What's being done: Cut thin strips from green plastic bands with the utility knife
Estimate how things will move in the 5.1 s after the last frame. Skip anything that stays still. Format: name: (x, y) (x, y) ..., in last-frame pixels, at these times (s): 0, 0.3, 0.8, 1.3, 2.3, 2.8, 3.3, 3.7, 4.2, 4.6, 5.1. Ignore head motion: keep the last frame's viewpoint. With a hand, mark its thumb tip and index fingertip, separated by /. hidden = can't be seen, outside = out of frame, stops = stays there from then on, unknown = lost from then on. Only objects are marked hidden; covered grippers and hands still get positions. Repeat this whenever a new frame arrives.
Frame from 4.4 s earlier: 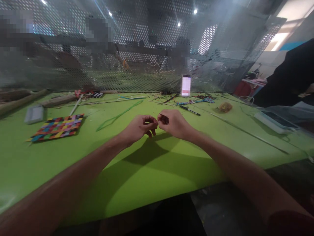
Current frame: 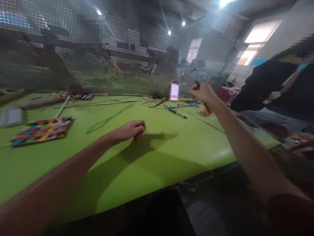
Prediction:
orange utility knife: hidden (166, 118) (169, 123) (154, 116) (153, 119) (164, 107) (169, 111) (171, 109) (172, 105) (167, 107) (160, 110)
thin pale green plastic strip: (146, 129) (142, 119) (138, 120) (132, 127) (161, 131) (142, 111) (137, 106) (137, 106) (138, 105) (139, 108) (139, 108)
left hand: (146, 129)/(142, 133) (137, 119)/(133, 124) (134, 118)/(126, 123) (139, 120)/(136, 124) (141, 122)/(141, 125) (131, 115)/(127, 120) (122, 107)/(119, 111) (118, 104)/(116, 105) (116, 104)/(113, 105) (118, 111)/(116, 112) (124, 111)/(125, 111)

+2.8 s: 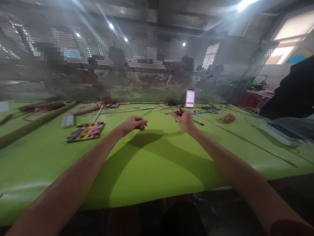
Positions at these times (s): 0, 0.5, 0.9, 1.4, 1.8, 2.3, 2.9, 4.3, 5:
orange utility knife: (181, 115) (185, 118) (187, 117) (188, 112) (182, 115) (176, 118) (182, 112) (189, 109) (191, 110)
thin pale green plastic strip: (159, 119) (155, 114) (155, 114) (155, 113) (156, 115) (157, 116) (164, 117) (163, 121) (154, 112)
left hand: (150, 122)/(146, 126) (142, 114)/(140, 118) (139, 112)/(137, 113) (137, 112)/(135, 113) (139, 118)/(136, 119) (143, 119)/(144, 118) (154, 125)/(152, 127) (157, 130)/(155, 132) (157, 120)/(154, 122)
right hand: (171, 112)/(173, 117) (172, 110)/(175, 115) (175, 109)/(177, 114) (178, 109)/(181, 114) (176, 116)/(177, 119) (170, 117)/(170, 118) (174, 110)/(173, 113) (181, 104)/(180, 107) (190, 105)/(186, 104)

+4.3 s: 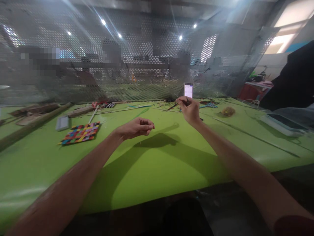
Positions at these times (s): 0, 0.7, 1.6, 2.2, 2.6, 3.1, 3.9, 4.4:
orange utility knife: (186, 104) (189, 105) (162, 127) (161, 127) (163, 126) (164, 125) stops
thin pale green plastic strip: (160, 118) (150, 109) (160, 123) (162, 119) (161, 121) stops
left hand: (154, 128)/(153, 129) (153, 117)/(150, 119) (167, 128)/(162, 128) (167, 130)/(162, 129) stops
right hand: (178, 99)/(177, 102) (187, 99)/(183, 99) (161, 127)/(162, 129) (162, 126)/(163, 129) (162, 126)/(163, 129) stops

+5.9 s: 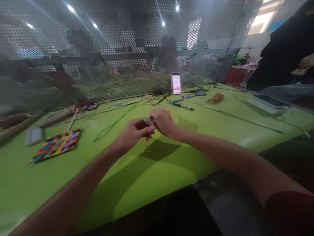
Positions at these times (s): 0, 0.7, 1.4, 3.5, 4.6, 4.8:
orange utility knife: (155, 118) (156, 114) (162, 104) (230, 79) (164, 112) (166, 110)
thin pale green plastic strip: (153, 125) (155, 123) (154, 115) (135, 100) (121, 111) (120, 113)
left hand: (156, 129)/(153, 130) (157, 131)/(155, 133) (151, 129)/(152, 129) (142, 120)/(140, 120) (121, 110)/(119, 113) (121, 110)/(118, 114)
right hand: (150, 118)/(152, 122) (156, 114)/(157, 117) (152, 101)/(162, 110) (224, 47)/(211, 69) (160, 116)/(166, 119) (163, 113)/(166, 116)

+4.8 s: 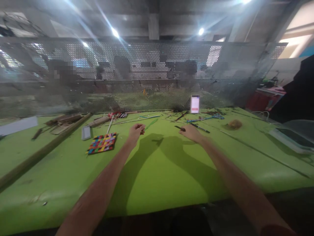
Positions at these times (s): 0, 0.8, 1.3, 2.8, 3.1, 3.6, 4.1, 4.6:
orange utility knife: (183, 129) (181, 127) (182, 124) (177, 126) (178, 127) (183, 142) (184, 145) (185, 149)
thin pale green plastic strip: (146, 127) (151, 126) hidden (162, 130) (160, 134) (168, 153) (166, 157) (167, 163)
left hand: (147, 125)/(144, 127) (151, 128)/(148, 135) (148, 127)/(147, 129) (157, 136)/(157, 137) (156, 136)/(155, 136) (160, 149)/(161, 149) (156, 156)/(164, 160) (160, 158)/(158, 162)
right hand: (180, 131)/(182, 134) (178, 127)/(180, 131) (181, 126)/(180, 123) (173, 126)/(173, 129) (173, 130)/(173, 132) (170, 138)/(175, 139) (167, 156)/(168, 158) (168, 155)/(169, 156)

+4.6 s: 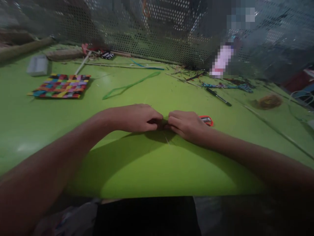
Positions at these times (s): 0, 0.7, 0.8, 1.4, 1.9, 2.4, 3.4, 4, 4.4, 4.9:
thin pale green plastic strip: (165, 135) (175, 139) (172, 140) (170, 140) (166, 138) (175, 136) (172, 139) (163, 137) (151, 113) (151, 113)
left hand: (157, 127)/(154, 131) (156, 126)/(150, 130) (157, 126)/(151, 130) (158, 125)/(150, 127) (157, 119)/(149, 120) (156, 122)/(156, 127) (157, 123)/(152, 126) (157, 121)/(152, 125) (147, 106)/(156, 102) (146, 106)/(152, 106)
right hand: (168, 124)/(170, 126) (166, 126)/(170, 128) (166, 126)/(169, 127) (168, 126)/(169, 128) (167, 127)/(169, 129) (170, 123)/(167, 123) (169, 123)/(168, 126) (170, 123)/(169, 125) (175, 117)/(172, 114) (165, 134)/(165, 129)

